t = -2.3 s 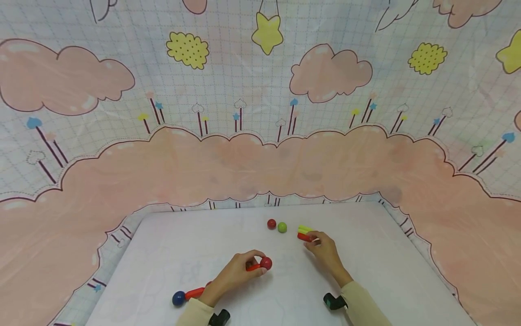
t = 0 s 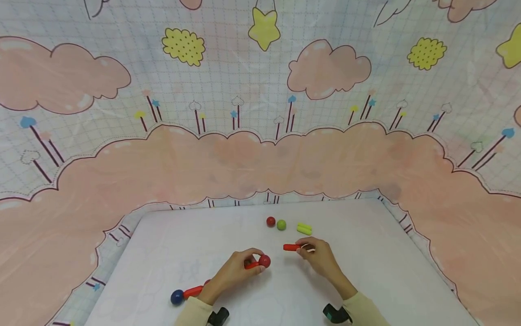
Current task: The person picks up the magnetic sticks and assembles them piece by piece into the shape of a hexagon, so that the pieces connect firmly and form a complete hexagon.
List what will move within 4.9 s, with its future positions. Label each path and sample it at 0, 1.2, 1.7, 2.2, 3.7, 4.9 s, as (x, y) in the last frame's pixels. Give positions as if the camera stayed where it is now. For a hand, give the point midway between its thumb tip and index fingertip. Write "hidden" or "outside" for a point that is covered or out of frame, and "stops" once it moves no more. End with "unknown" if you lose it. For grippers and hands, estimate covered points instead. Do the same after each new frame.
red magnetic chain with blue end ball: (252, 265) (250, 266) (203, 291) stops
red magnetic stick: (291, 247) (276, 255) (269, 263) (268, 262) stops
red magnetic ball: (271, 221) (271, 221) (271, 221) (271, 221) (270, 221) (277, 230)
right hand: (291, 247) (275, 253) (266, 260) (272, 235) (264, 221) (272, 229)

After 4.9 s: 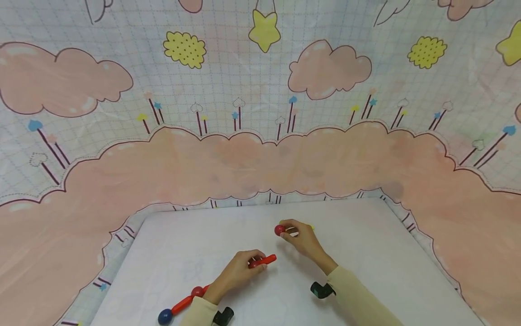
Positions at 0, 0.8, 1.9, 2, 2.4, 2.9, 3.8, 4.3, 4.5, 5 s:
red magnetic chain with blue end ball: (204, 290) (206, 290) (205, 291) (205, 291) (204, 291) (204, 290) (204, 290) (205, 289) (206, 288) (251, 265)
red magnetic ball: (279, 230) (281, 249) (282, 254) (281, 254) (280, 253) (280, 253) (280, 254) (281, 253) (281, 251) (285, 246)
lime green magnetic stick: (306, 230) (306, 230) (306, 230) (305, 230) (306, 231) (305, 234) (296, 244) (294, 247) (294, 244) (297, 241)
left hand: (261, 263) (262, 263) (262, 264) (262, 264) (262, 264) (261, 263) (261, 263) (262, 262) (261, 261) (243, 263)
right hand: (275, 229) (276, 249) (305, 233) (306, 232) (305, 234) (306, 235) (296, 243) (290, 246) (290, 245) (294, 241)

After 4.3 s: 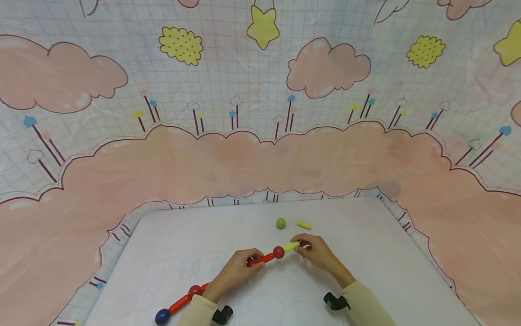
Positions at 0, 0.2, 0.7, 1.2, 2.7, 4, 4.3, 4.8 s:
red magnetic chain with blue end ball: (202, 289) (203, 288) (249, 264) (228, 274) (226, 254) (230, 245) (224, 258) (220, 265)
red magnetic stick: (267, 258) (267, 256) (271, 252) (275, 250) (276, 245) (269, 243) (268, 243) (260, 240)
red magnetic ball: (278, 253) (279, 250) (283, 245) (287, 245) (289, 244) (281, 244) (281, 243) (272, 240)
left hand: (259, 262) (258, 260) (240, 262) (219, 278) (209, 261) (227, 246) (234, 246) (227, 248)
right hand: (287, 245) (288, 244) (291, 240) (295, 240) (298, 246) (289, 247) (289, 246) (281, 244)

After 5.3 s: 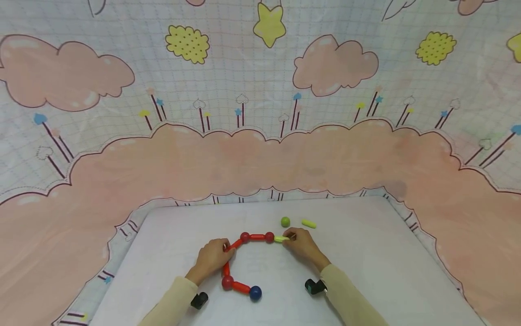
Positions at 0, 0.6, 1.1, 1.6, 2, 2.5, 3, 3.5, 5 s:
red magnetic chain with blue end ball: (226, 266) (228, 272) (227, 272) (236, 295) stops
lime green magnetic stick: (281, 239) (278, 238) (276, 239) (275, 235) stops
left hand: (227, 251) (225, 261) (229, 247) (258, 235) (266, 236) stops
right hand: (278, 239) (275, 238) (273, 239) (273, 233) (272, 232) (283, 220) (279, 221) (281, 223) (281, 231)

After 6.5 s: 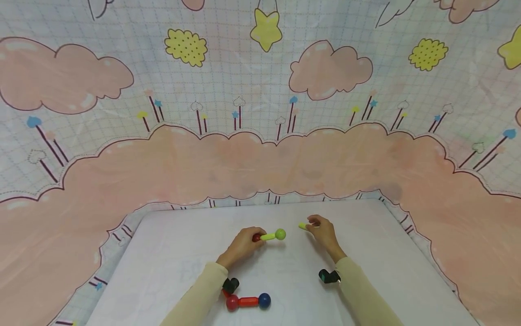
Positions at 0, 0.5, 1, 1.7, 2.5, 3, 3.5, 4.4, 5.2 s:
red magnetic chain with blue end ball: (233, 302) (233, 303) (232, 303) (232, 302) (231, 302) (231, 301) (232, 301) (217, 275) (217, 274)
lime green magnetic ball: (280, 234) (281, 234) (280, 234) (280, 233) (281, 237) (281, 243) (282, 246) (282, 246) (278, 247)
lime green magnetic stick: (304, 226) (306, 226) (307, 228) (303, 236) (294, 240) (294, 246) (292, 250) (288, 252) (282, 260)
left hand: (261, 239) (261, 239) (260, 239) (259, 239) (261, 241) (258, 240) (255, 248) (252, 296) (255, 287)
right hand: (302, 222) (301, 226) (301, 229) (296, 237) (288, 243) (288, 247) (287, 251) (284, 254) (276, 258)

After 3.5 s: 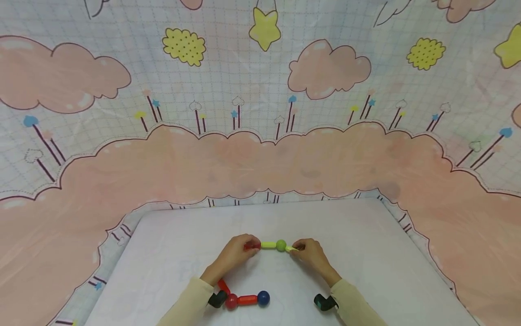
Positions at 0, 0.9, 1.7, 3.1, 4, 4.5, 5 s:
red magnetic chain with blue end ball: (231, 301) (216, 275) (216, 273) (220, 274) (223, 273) (229, 260) (238, 253)
red magnetic stick: hidden (243, 247) (240, 245) (237, 244) (239, 243) (249, 237) (259, 233)
red magnetic ball: (256, 244) (256, 244) (252, 243) (250, 240) (251, 238) (261, 235) (271, 232)
lime green magnetic stick: (269, 245) (268, 245) (265, 245) (261, 245) (262, 243) (272, 241) (280, 240)
lime green magnetic stick: (291, 249) (288, 251) (281, 259) (273, 261) (274, 261) (279, 260) (284, 260)
left hand: (254, 247) (251, 295) (254, 286) (256, 274) (218, 269) (227, 257) (236, 248)
right hand: (286, 250) (283, 253) (275, 257) (272, 258) (266, 247) (274, 247) (281, 247)

